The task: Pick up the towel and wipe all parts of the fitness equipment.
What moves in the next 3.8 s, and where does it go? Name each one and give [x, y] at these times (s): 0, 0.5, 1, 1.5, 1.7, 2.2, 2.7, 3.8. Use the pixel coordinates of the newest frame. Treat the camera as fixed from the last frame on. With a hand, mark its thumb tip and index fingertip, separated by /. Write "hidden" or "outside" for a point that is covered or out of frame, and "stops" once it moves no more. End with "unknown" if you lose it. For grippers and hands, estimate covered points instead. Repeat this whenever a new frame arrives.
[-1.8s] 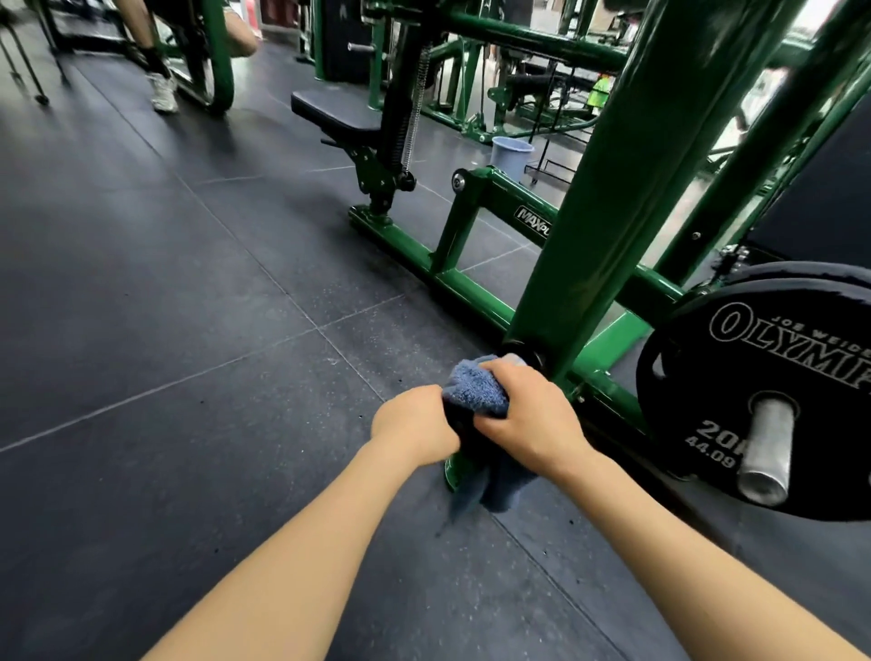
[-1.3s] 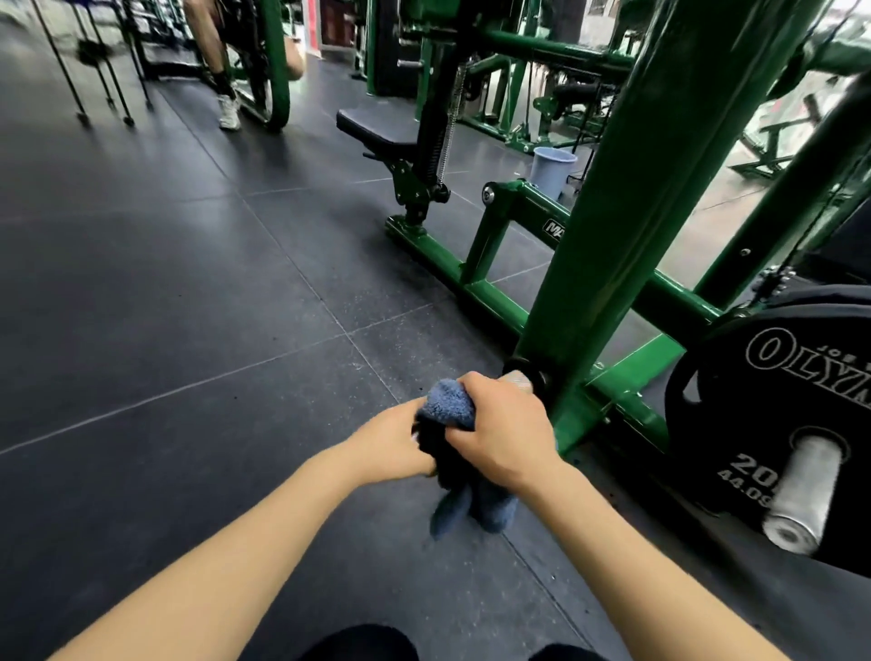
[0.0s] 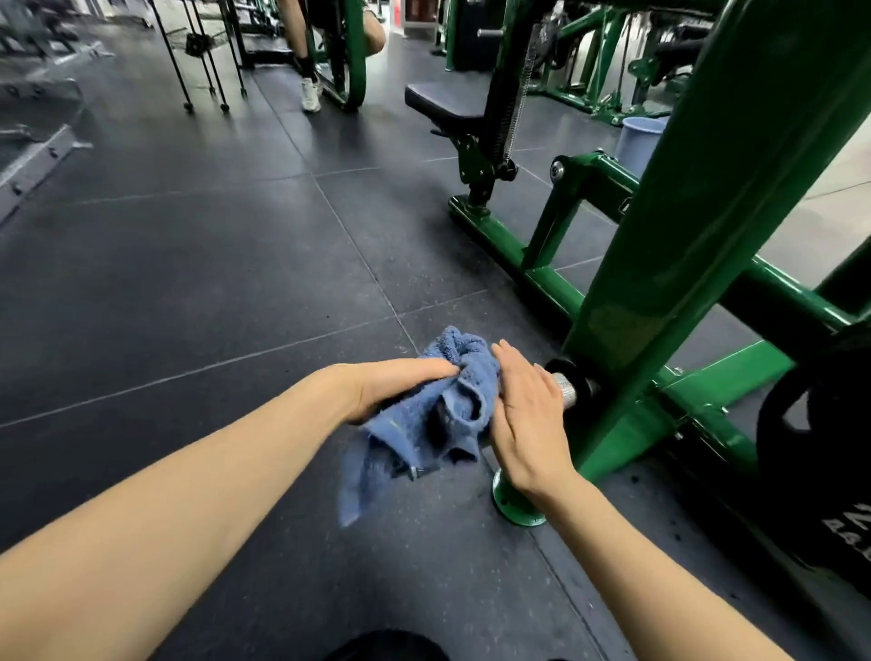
blue towel: [429, 413] [441, 403] [551, 389] [521, 345] [570, 351] [572, 290] [566, 324] [546, 348]
left hand: [456, 380]/[468, 404] [465, 384]/[463, 399] [559, 393]/[528, 343] [525, 348]/[525, 324] [578, 361]/[561, 317] [573, 278]/[590, 270] [590, 313]/[595, 306] [562, 341]/[571, 329]
right hand: [492, 389]/[492, 351] [499, 405]/[502, 344] [543, 421]/[578, 415] [554, 384]/[561, 390] [556, 388]/[557, 391] [549, 382]/[537, 392] [554, 384]/[539, 393] [511, 392]/[563, 366]

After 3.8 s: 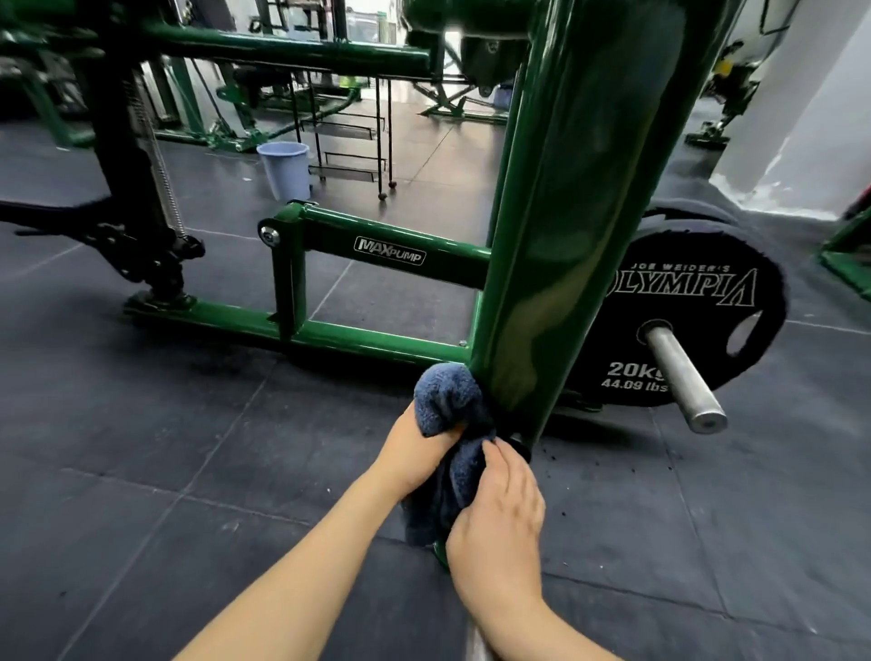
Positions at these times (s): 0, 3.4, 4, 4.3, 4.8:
blue towel: [453, 436] [468, 228] [472, 144] [505, 15] [513, 200]
left hand: [463, 421]/[458, 404] [396, 127]/[434, 51] [501, 18]/outside [519, 19]/outside [496, 41]/outside
right hand: [477, 511]/[486, 444] [454, 265]/[553, 270] [502, 132]/[570, 70] outside [592, 185]/[652, 128]

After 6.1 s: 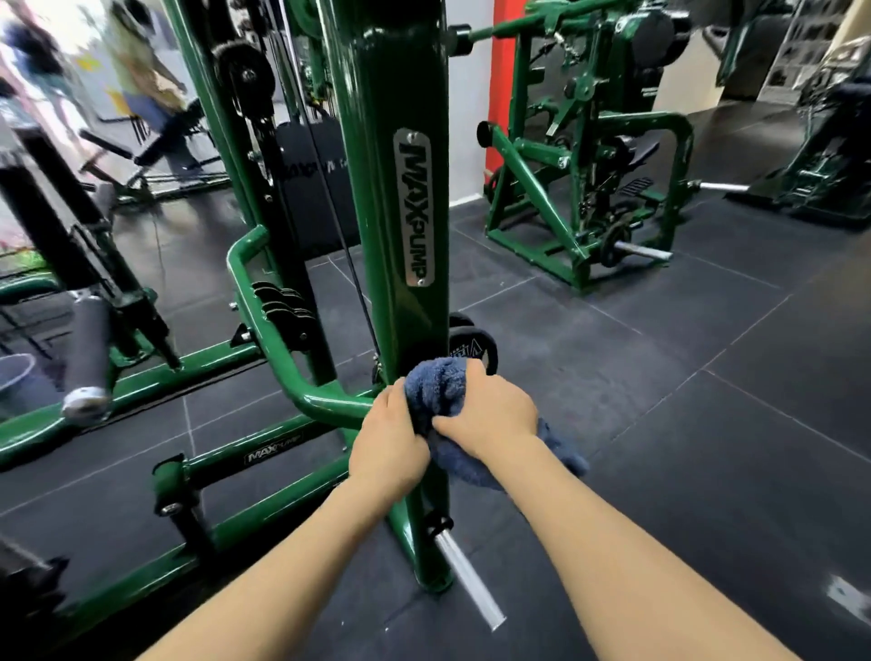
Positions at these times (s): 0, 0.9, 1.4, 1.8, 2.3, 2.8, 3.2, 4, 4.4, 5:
blue towel: [456, 416] [462, 432] [460, 421] [444, 401] [454, 405] [518, 474] [589, 504] [560, 524] [546, 452] [495, 454]
left hand: [412, 428]/[414, 382] [406, 415]/[409, 403] [413, 370]/[422, 360] [386, 377]/[385, 385] [408, 376]/[408, 383] [463, 479]/[462, 483] [511, 450]/[502, 486] [527, 464]/[512, 494] [487, 430]/[463, 433] [433, 362]/[442, 396]
right hand: [434, 418]/[471, 375] [440, 415]/[469, 364] [451, 385]/[466, 369] [416, 374]/[454, 355] [430, 376]/[444, 370] [502, 465]/[536, 441] [590, 525]/[579, 444] [583, 510]/[563, 464] [551, 439]/[523, 379] [457, 403]/[463, 377]

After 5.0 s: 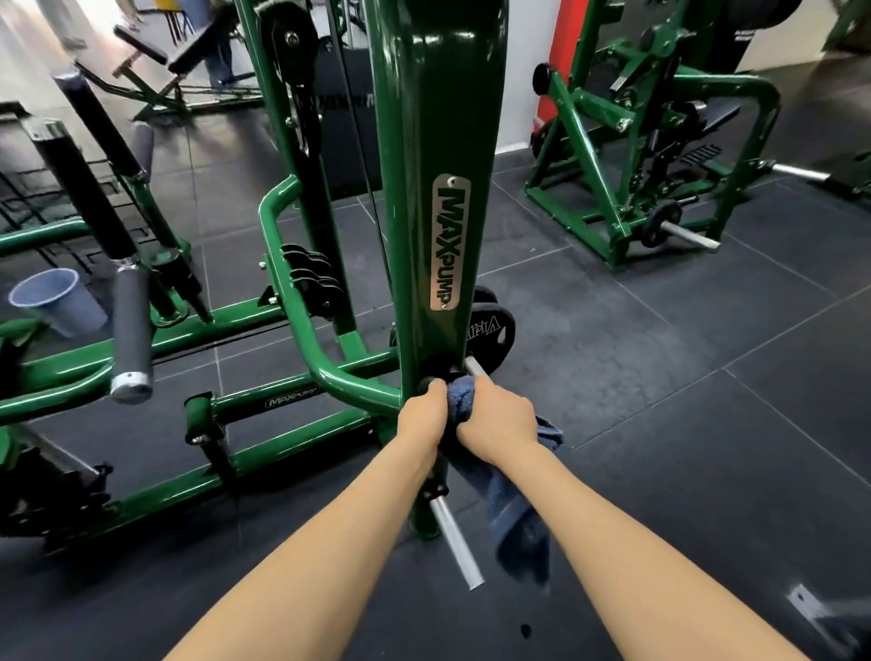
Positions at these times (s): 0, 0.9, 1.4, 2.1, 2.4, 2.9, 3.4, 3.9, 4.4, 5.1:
blue towel: [493, 470] [499, 430] [505, 425] [506, 419] [480, 388] [427, 412] [314, 478] [413, 427] [423, 418] [431, 442]
left hand: [448, 377]/[453, 403] [461, 401]/[428, 384] [482, 400]/[416, 375] [482, 398]/[416, 389] [483, 405]/[439, 384] [403, 381]/[424, 396] [336, 438]/[361, 414] [409, 398]/[405, 399] [416, 382]/[407, 389] [414, 412]/[415, 414]
right hand: [465, 418]/[474, 391] [485, 401]/[477, 390] [488, 393]/[484, 386] [481, 394]/[480, 389] [479, 400]/[460, 369] [431, 444]/[416, 392] [459, 408]/[461, 389] [449, 404]/[464, 409] stops

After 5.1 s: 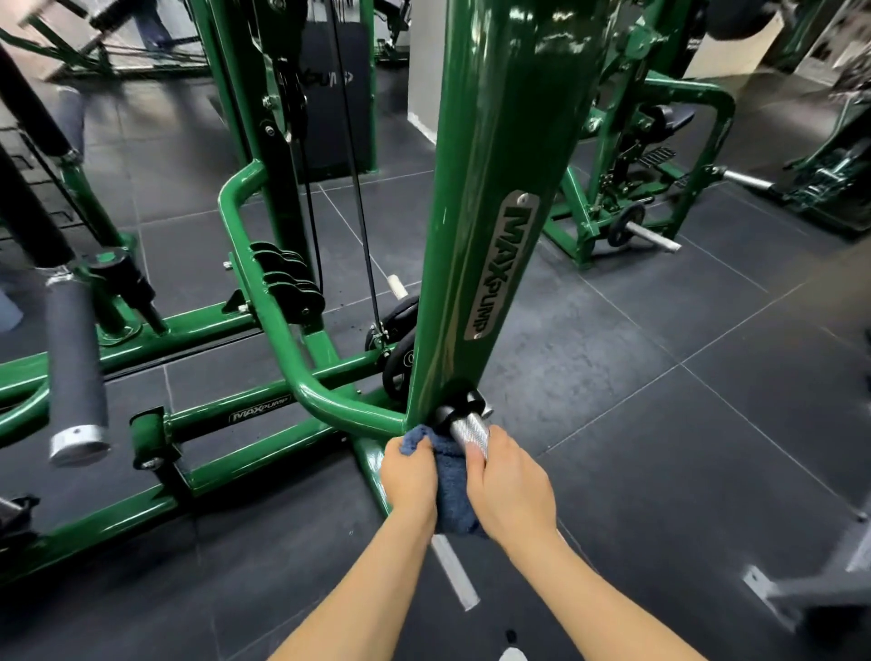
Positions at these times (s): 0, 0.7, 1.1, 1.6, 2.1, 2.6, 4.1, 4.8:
blue towel: [446, 477] [421, 466] [465, 511] [466, 566] [461, 494] [479, 507] [355, 434] [360, 439]
left hand: [425, 443]/[427, 446] [477, 433]/[475, 421] [450, 456]/[458, 451] [427, 507]/[434, 513] [447, 425]/[449, 431] [437, 456]/[451, 475] [294, 435]/[298, 424] [295, 419]/[293, 404]
right hand: [475, 437]/[482, 440] [506, 436]/[496, 416] [507, 434]/[504, 409] [506, 440]/[503, 414] [453, 464]/[468, 431] [443, 424]/[488, 411] [336, 425]/[350, 374] [351, 452]/[361, 401]

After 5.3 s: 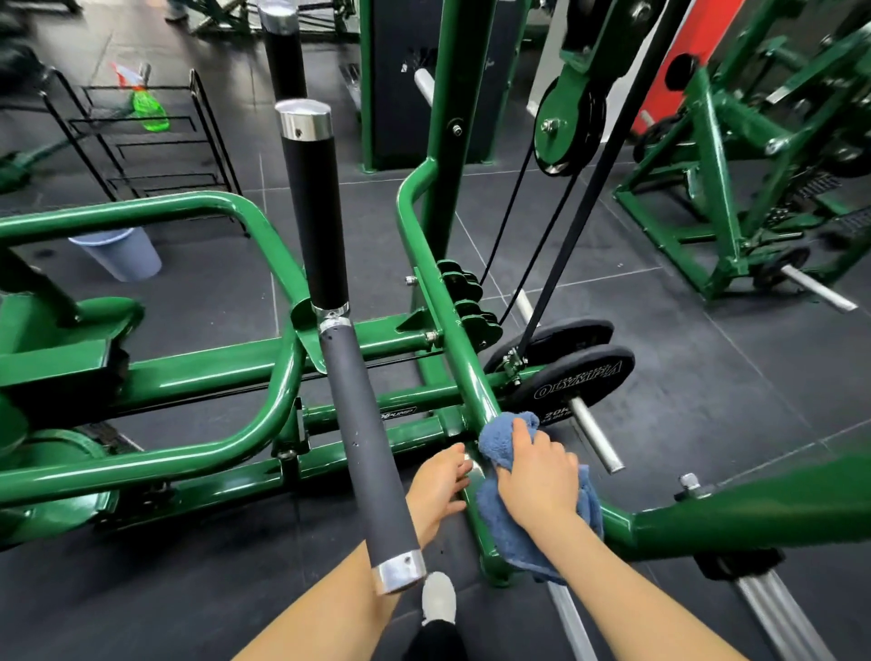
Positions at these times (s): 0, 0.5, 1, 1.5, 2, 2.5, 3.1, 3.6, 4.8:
blue towel: [524, 502] [481, 429] [491, 425] [481, 425] [570, 514] [583, 511] [525, 481] [506, 435] [464, 353]
left hand: [465, 452]/[466, 444] [440, 399]/[446, 361] [445, 389]/[449, 358] [454, 410]/[460, 369] [471, 515]/[487, 470] [485, 531]/[490, 475] [467, 443]/[476, 379] [466, 359]/[456, 322] [421, 363]/[433, 316]
right hand: [499, 451]/[522, 406] [461, 377]/[481, 339] [457, 414]/[480, 381] [456, 374]/[480, 340] [551, 556]/[542, 467] [565, 539]/[533, 490] [486, 445]/[473, 401] [465, 360]/[472, 345] [449, 312]/[441, 305]

